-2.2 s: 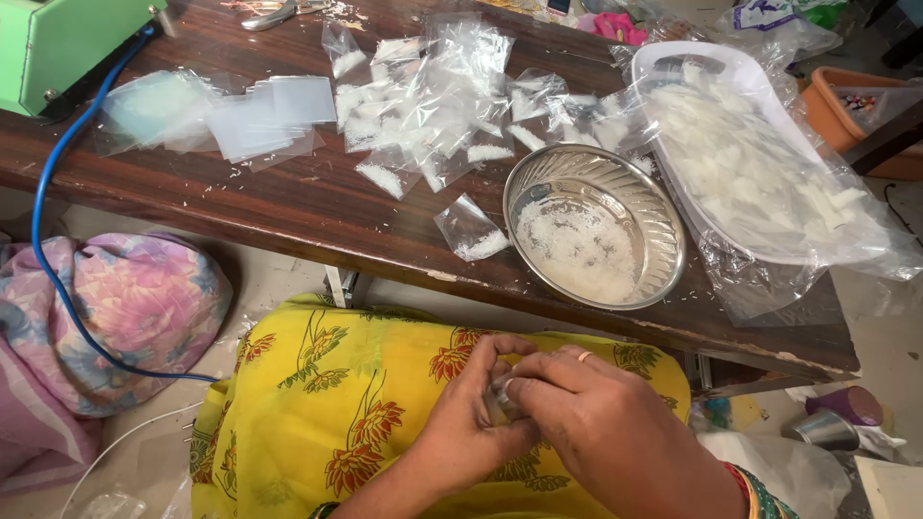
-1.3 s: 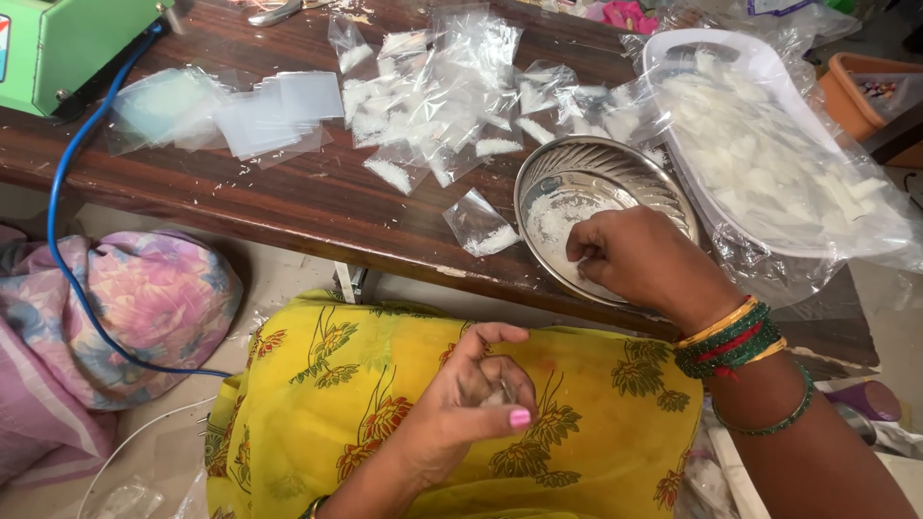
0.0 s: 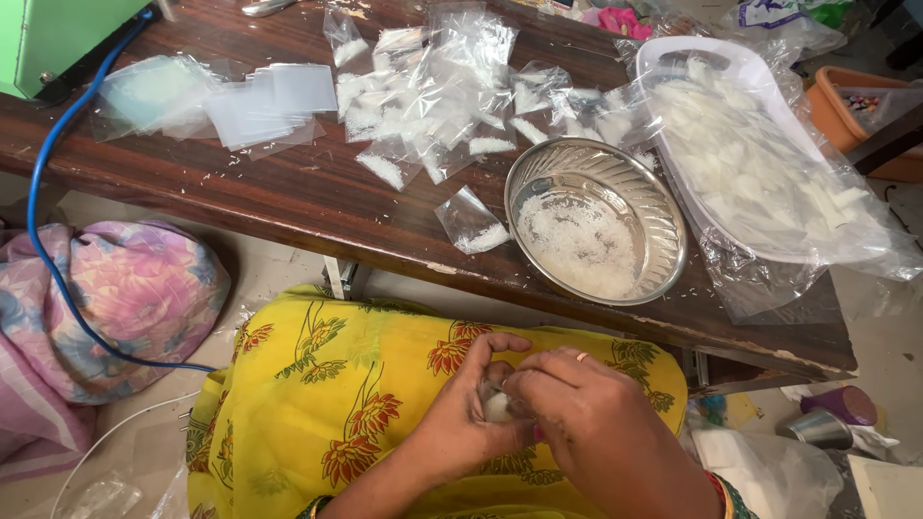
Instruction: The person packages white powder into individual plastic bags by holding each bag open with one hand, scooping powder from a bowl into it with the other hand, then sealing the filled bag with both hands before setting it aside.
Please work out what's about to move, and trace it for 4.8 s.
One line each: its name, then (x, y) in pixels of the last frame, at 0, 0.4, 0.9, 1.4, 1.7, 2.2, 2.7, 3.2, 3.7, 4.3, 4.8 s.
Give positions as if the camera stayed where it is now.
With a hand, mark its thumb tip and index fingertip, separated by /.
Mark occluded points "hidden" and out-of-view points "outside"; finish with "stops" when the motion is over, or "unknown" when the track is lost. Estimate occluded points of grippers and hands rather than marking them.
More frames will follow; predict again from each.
small clear plastic bag: (498, 405) (497, 409) (521, 434) (424, 305) (376, 162) stops
small clear plastic bag: hidden hidden hidden hidden hidden hidden (284, 51) (523, 410) (506, 410) (487, 406) (492, 467)
small clear plastic bag: hidden hidden hidden hidden hidden hidden hidden hidden (521, 417) (540, 449) hidden
left hand: (538, 434)/(523, 346) (531, 434)/(524, 353) (546, 493)/(555, 403) (411, 303)/(417, 300) (375, 141)/(366, 143) (308, 103)/(282, 91) (263, 34)/(242, 45) (498, 386)/(498, 397) (485, 403)/(491, 411) (461, 397)/(465, 412) (495, 461)/(478, 459)
right hand: (542, 414)/(511, 386) (647, 303)/(619, 263) (548, 447)/(563, 431) (591, 403)/(593, 393) (574, 419)/(591, 417) (577, 420)/(581, 425) (578, 425)/(582, 425) (587, 405)/(537, 380) (545, 404)/(540, 415) (554, 451)/(554, 422) (529, 467)/(520, 453)

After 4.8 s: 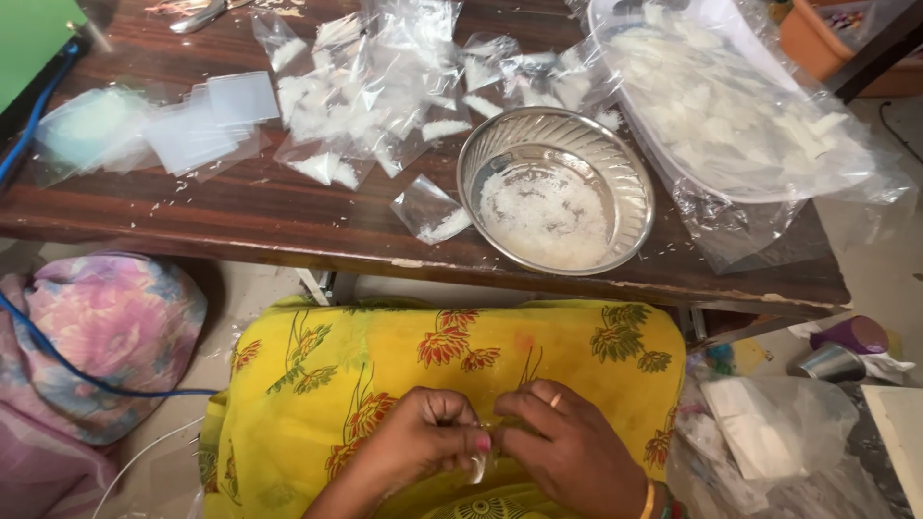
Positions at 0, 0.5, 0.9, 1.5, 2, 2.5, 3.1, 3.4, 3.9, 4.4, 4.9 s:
small clear plastic bag: (480, 454) (471, 416) (473, 404) (476, 387) (466, 417) (466, 407) (454, 409) (453, 397) (471, 399) (472, 411) (469, 406)
left hand: (486, 447)/(469, 447) (464, 399)/(464, 406) (469, 406)/(471, 404) (472, 413)/(475, 400) (478, 434)/(491, 398) (474, 421)/(479, 391) (474, 419)/(468, 394) (483, 406)/(476, 382) (511, 419)/(502, 378) (511, 426)/(502, 375) (512, 429)/(500, 371)
right hand: (514, 451)/(503, 438) (491, 457)/(476, 418) (495, 457)/(483, 430) (493, 456)/(488, 424) (511, 469)/(468, 430) (561, 392)/(548, 365) (537, 252)/(517, 217) (533, 227)/(523, 221) (530, 310)/(519, 295) (495, 414)/(473, 393) (568, 252)/(556, 229)

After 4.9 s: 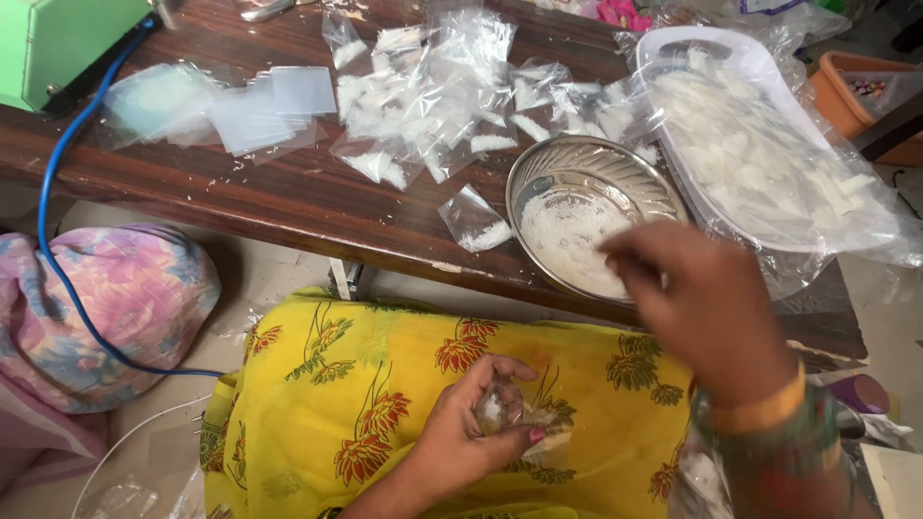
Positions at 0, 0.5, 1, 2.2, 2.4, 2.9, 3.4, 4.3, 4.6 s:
small clear plastic bag: (495, 411) (490, 410) (491, 409) (504, 418) (507, 435) (384, 192) (381, 185) (375, 173) (375, 173)
small clear plastic bag: (552, 437) (552, 437) (552, 437) (552, 437) (552, 437) (552, 437) (552, 437) (531, 444) (529, 443)
left hand: (536, 438)/(528, 380) (532, 438)/(524, 384) (533, 436)/(525, 378) (494, 388)/(538, 377) (521, 415)/(564, 403) (383, 162)/(370, 167) (454, 199)/(425, 190) (523, 433)/(522, 416) (515, 415)/(495, 422)
right hand: (613, 271)/(603, 248) (565, 251)/(556, 241) (540, 382)/(530, 369) (523, 435)/(543, 367) (523, 448)/(519, 418) (606, 406)/(607, 390) (620, 398)/(615, 382) (542, 432)/(546, 424) (542, 432)/(538, 432)

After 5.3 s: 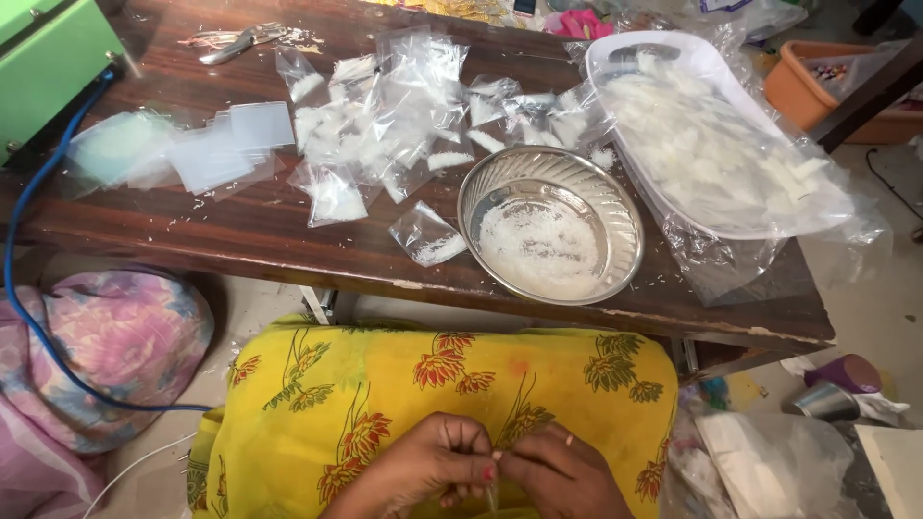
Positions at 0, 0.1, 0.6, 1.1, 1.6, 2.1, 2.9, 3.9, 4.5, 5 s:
small clear plastic bag: (492, 489) (495, 489) (495, 476) (496, 463) (496, 450) (491, 392) (439, 217) (506, 128) (500, 143) (501, 146)
left hand: (495, 466)/(483, 472) (493, 463)/(485, 475) (481, 462)/(481, 462) (485, 460)/(478, 456) (508, 485)/(519, 412) (500, 415)/(499, 385) (467, 229)/(459, 203) (521, 141)/(520, 111) (508, 162)/(533, 124) (507, 166)/(533, 121)
right hand: (519, 476)/(506, 457) (517, 488)/(504, 463) (504, 506)/(513, 490) (512, 489)/(504, 468) (517, 498)/(484, 452) (518, 449)/(497, 416) (507, 275)/(482, 230) (530, 233)/(521, 214) (548, 224)/(526, 219) (562, 127)/(553, 115)

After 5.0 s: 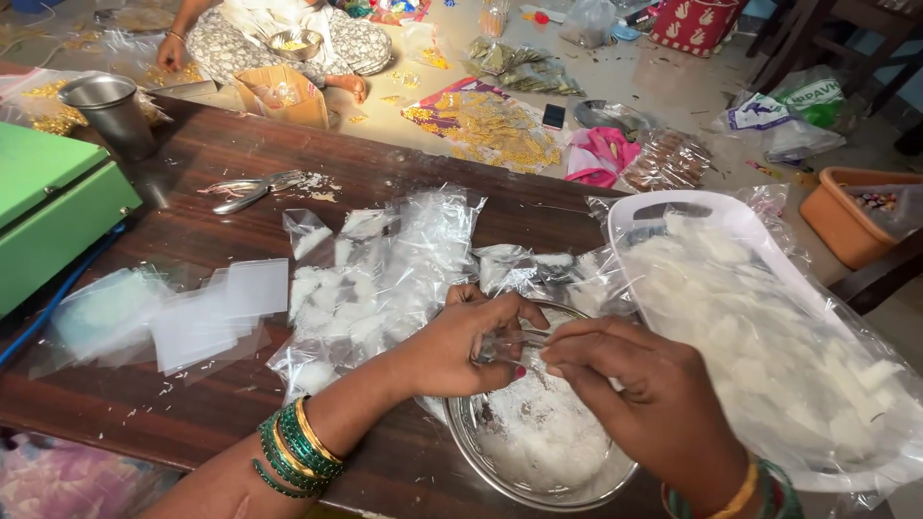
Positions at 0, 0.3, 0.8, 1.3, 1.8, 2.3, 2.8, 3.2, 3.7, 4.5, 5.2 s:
small clear plastic bag: (503, 346) (500, 352) (498, 351) (501, 353) (505, 354) (530, 352) (512, 355) (524, 350) (526, 365) (321, 237) (344, 252)
left hand: (507, 378)/(538, 329) (508, 386)/(536, 334) (508, 382)/(538, 338) (512, 382)/(539, 344) (511, 382)/(534, 341) (526, 359)/(529, 350) (512, 325)/(527, 341) (531, 365)/(524, 357) (534, 358)/(527, 354) (310, 220)/(302, 211) (240, 269)/(210, 254)
right hand: (568, 370)/(557, 355) (543, 377)/(525, 358) (582, 384)/(576, 362) (550, 453)/(543, 446) (548, 377)/(535, 354) (567, 367)/(562, 350) (530, 374)/(539, 349) (545, 345)/(559, 345) (544, 346)/(553, 335) (529, 355)/(535, 355) (544, 341)/(556, 339)

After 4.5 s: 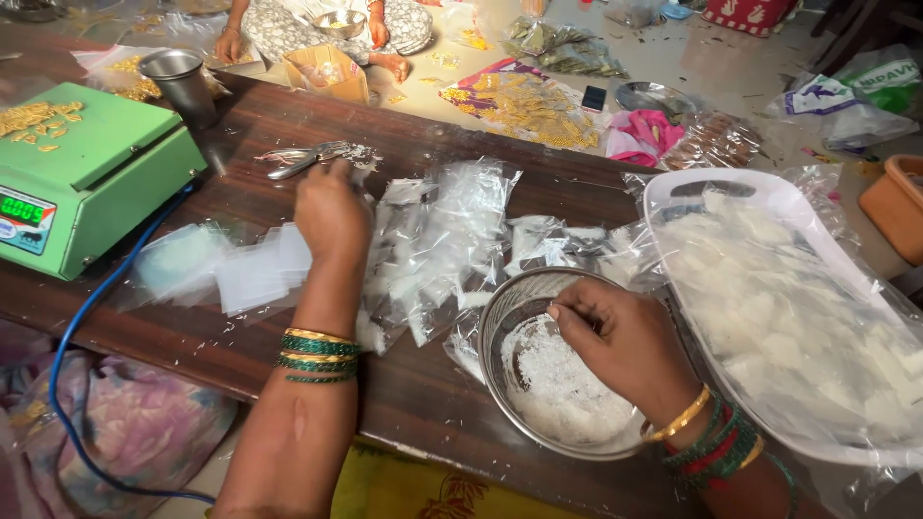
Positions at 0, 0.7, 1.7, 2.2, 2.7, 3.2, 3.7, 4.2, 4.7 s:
small clear plastic bag: (363, 198) (384, 213) stops
small clear plastic bag: hidden hidden (318, 229) (527, 299) (542, 317) (562, 295) (560, 271) (529, 352) (539, 338)
left hand: (354, 184)/(347, 176) (290, 229)/(264, 214) (304, 202)/(282, 209) (504, 271)/(507, 273) (531, 297)/(533, 301) (534, 302)/(542, 298) (528, 275)/(518, 293) (532, 344)/(517, 341) (531, 321)/(534, 322)
right hand: (555, 312)/(561, 313) (570, 300)/(582, 299) (570, 304)/(582, 306) (558, 321)/(564, 257) (555, 323)/(552, 312) (586, 285)/(589, 290) (583, 295)/(617, 243) (555, 343)/(541, 325) (567, 327)/(550, 304)

